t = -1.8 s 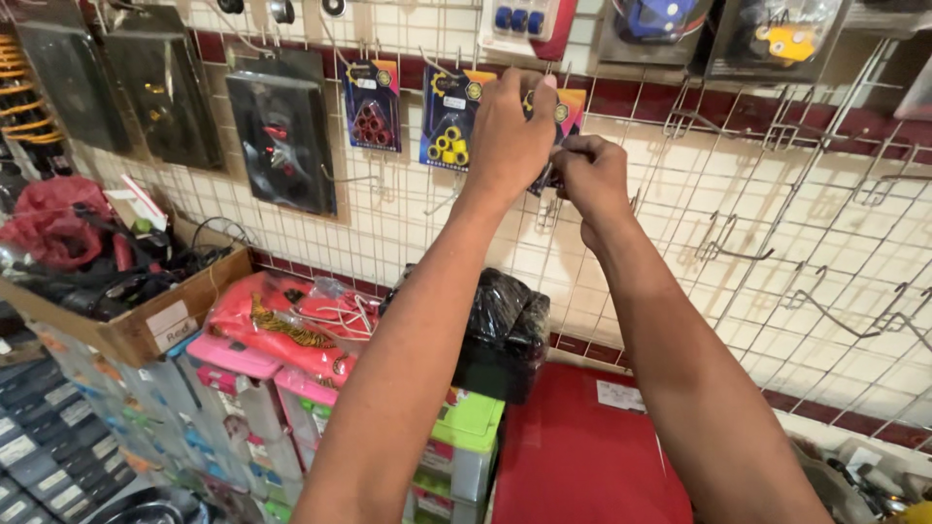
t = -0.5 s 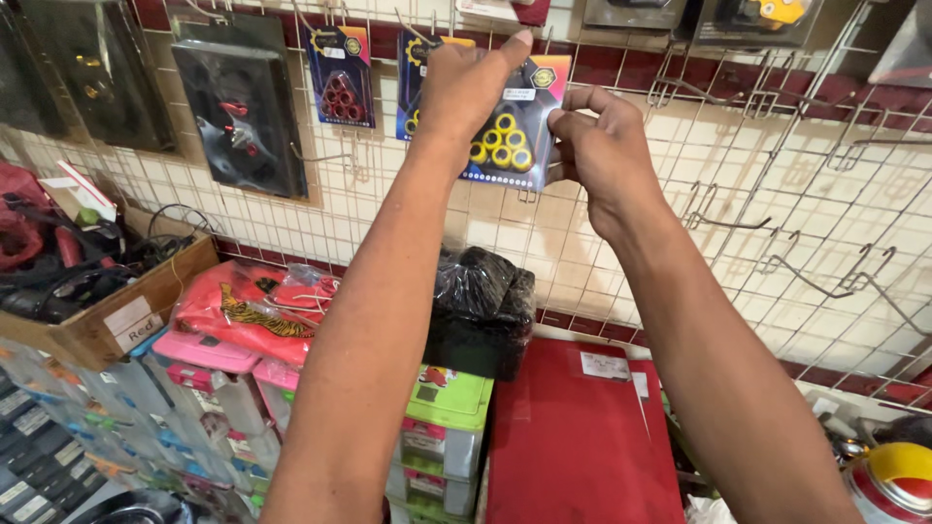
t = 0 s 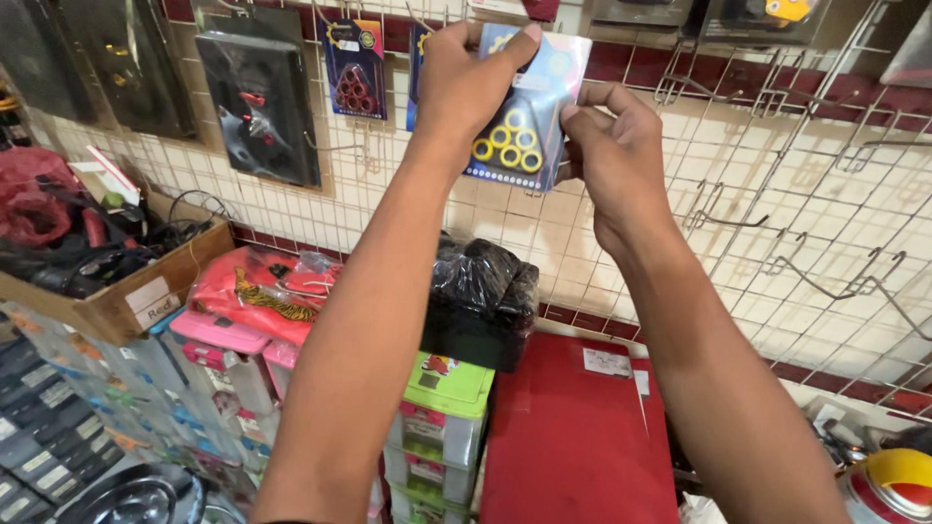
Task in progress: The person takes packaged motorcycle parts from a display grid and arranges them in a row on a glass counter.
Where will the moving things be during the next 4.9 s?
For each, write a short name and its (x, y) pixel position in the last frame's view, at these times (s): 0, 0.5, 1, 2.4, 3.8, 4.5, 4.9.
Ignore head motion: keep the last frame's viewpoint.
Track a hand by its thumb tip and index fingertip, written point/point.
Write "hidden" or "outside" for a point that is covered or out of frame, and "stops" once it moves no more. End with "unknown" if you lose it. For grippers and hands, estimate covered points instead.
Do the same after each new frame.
blister pack of yellow roller weights: (524, 109) (462, 333) outside hidden hidden hidden hidden
left hand: (537, 33)/(521, 45) (459, 372)/(456, 351) outside unknown
right hand: (567, 106)/(563, 101) (489, 371)/(487, 341) outside unknown

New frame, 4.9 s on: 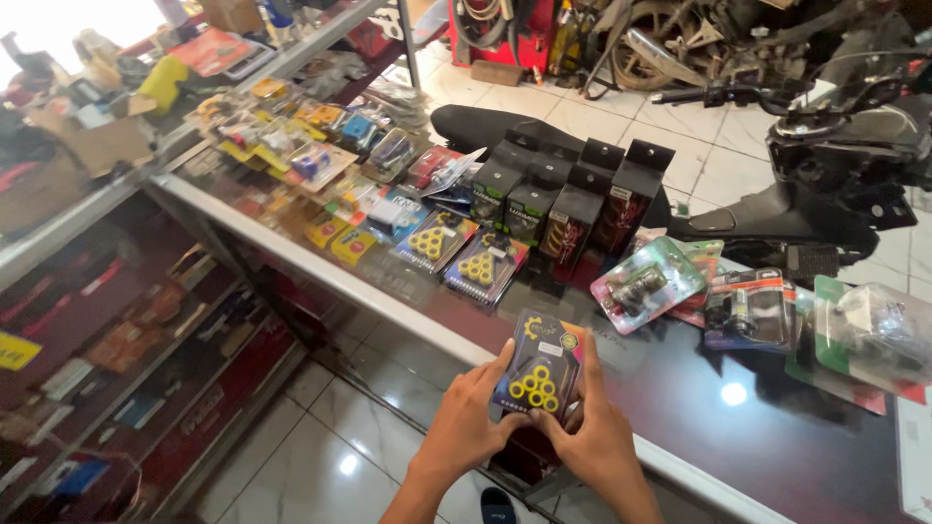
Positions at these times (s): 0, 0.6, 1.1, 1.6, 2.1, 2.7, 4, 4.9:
blister pack of yellow roller weights: (542, 367) (549, 329) (552, 320) (556, 312) (555, 310) stops
green and red light bulb pack: (648, 284) (648, 284) (648, 284) (648, 284) (648, 284) (648, 284) (665, 281) (687, 296)
left hand: (525, 423)/(506, 340) (519, 355)/(513, 293) (483, 307)/(505, 267) (496, 303)/(517, 282) (493, 302)/(515, 283) (498, 304)/(517, 283) (606, 316)/(628, 286) (648, 361)/(672, 313)
right hand: (534, 415)/(597, 329) (531, 350)/(552, 307) (540, 331)/(556, 273) (536, 324)/(553, 280) (534, 320)/(549, 278) (531, 318)/(544, 279) (672, 329)/(671, 331) (707, 362)/(730, 357)

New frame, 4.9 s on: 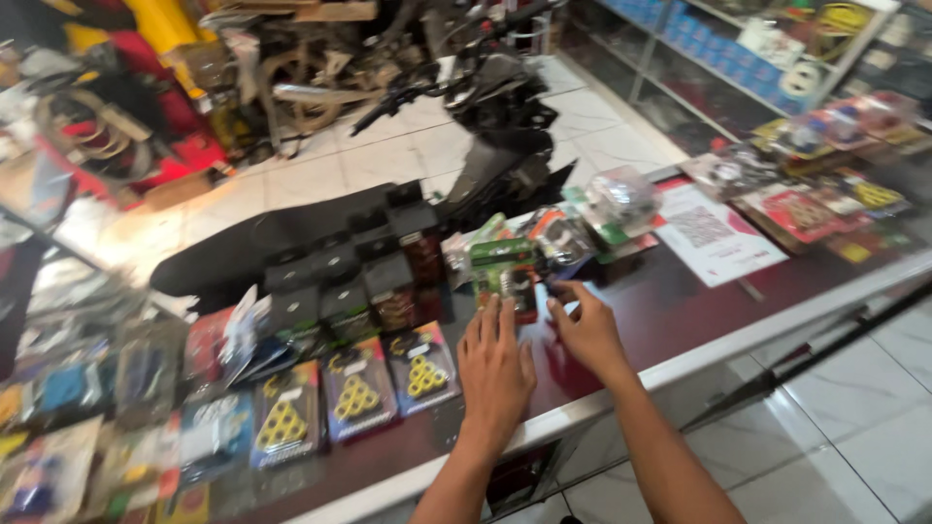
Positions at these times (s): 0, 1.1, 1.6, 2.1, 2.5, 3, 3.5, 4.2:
left hand: (526, 345)/(507, 299) outside outside outside outside outside unknown
right hand: (550, 303)/(555, 285) outside outside outside outside outside unknown

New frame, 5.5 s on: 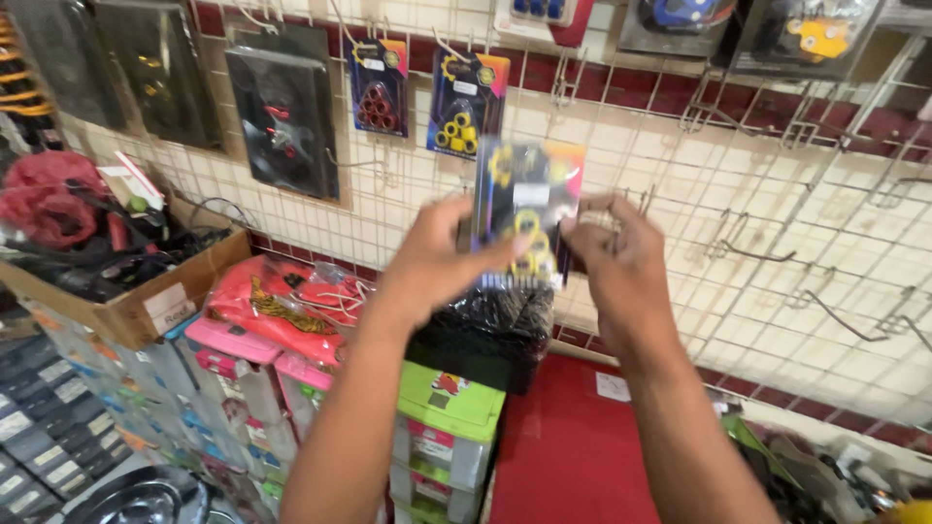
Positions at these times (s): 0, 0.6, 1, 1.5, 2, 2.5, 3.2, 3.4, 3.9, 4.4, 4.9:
blister pack of yellow roller weights: (527, 214) (426, 447) outside outside hidden hidden hidden hidden hidden hidden hidden
left hand: (524, 249)/(517, 225) (433, 477)/(430, 457) outside unknown
right hand: (563, 223)/(562, 214) (456, 468)/(450, 440) outside outside unknown

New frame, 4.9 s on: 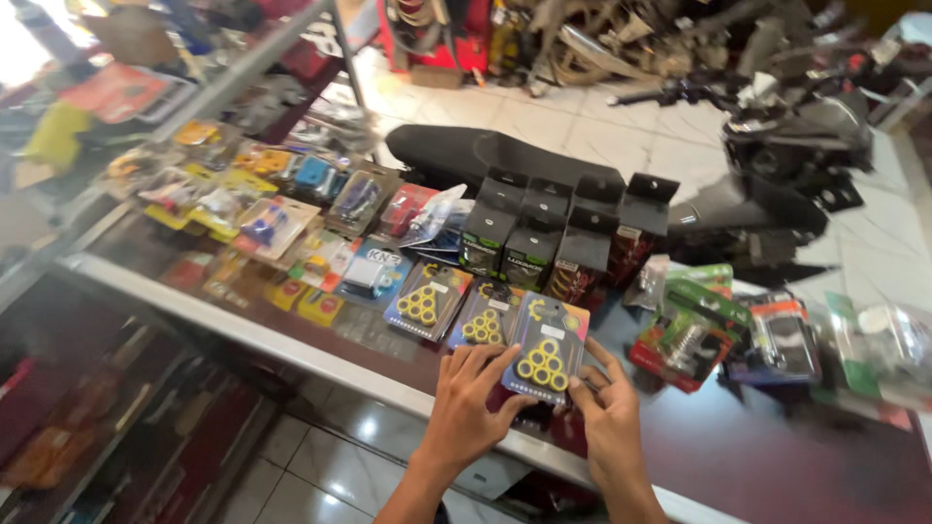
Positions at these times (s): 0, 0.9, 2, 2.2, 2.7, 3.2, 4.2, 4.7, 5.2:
blister pack of yellow roller weights: (546, 349) (571, 358) (563, 357) (562, 355) (555, 354) (555, 354) hidden hidden hidden
left hand: (531, 403)/(516, 349) (509, 393)/(518, 351) (524, 387)/(531, 351) (524, 389)/(531, 352) (525, 395)/(529, 352) outside/(745, 503) outside unknown
right hand: (570, 379)/(581, 339) (588, 383)/(604, 354) (583, 380)/(590, 353) (582, 377)/(585, 352) (576, 375)/(587, 348) outside/(779, 514) outside unknown

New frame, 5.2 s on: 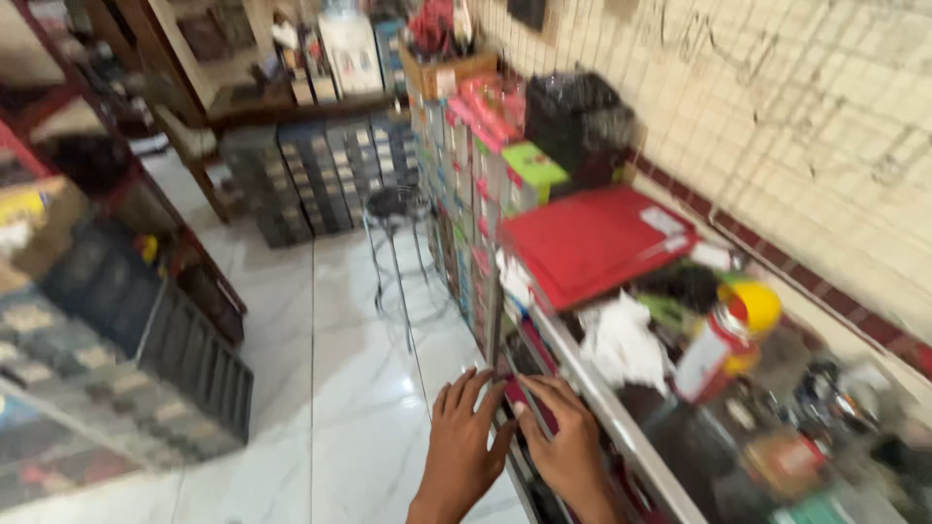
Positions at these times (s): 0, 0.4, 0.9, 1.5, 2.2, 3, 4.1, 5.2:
blister pack of yellow roller weights: hidden hidden outside outside outside outside outside (510, 49)
left hand: (510, 425)/(502, 383) (509, 319)/(510, 280) (516, 224)/(519, 193) (531, 64)/(536, 46) outside outside outside (538, 91)/(545, 85)
right hand: (523, 405)/(523, 376) (517, 292)/(522, 268) (526, 234)/(535, 215) (559, 71)/(569, 59) outside outside outside (553, 87)/(557, 89)

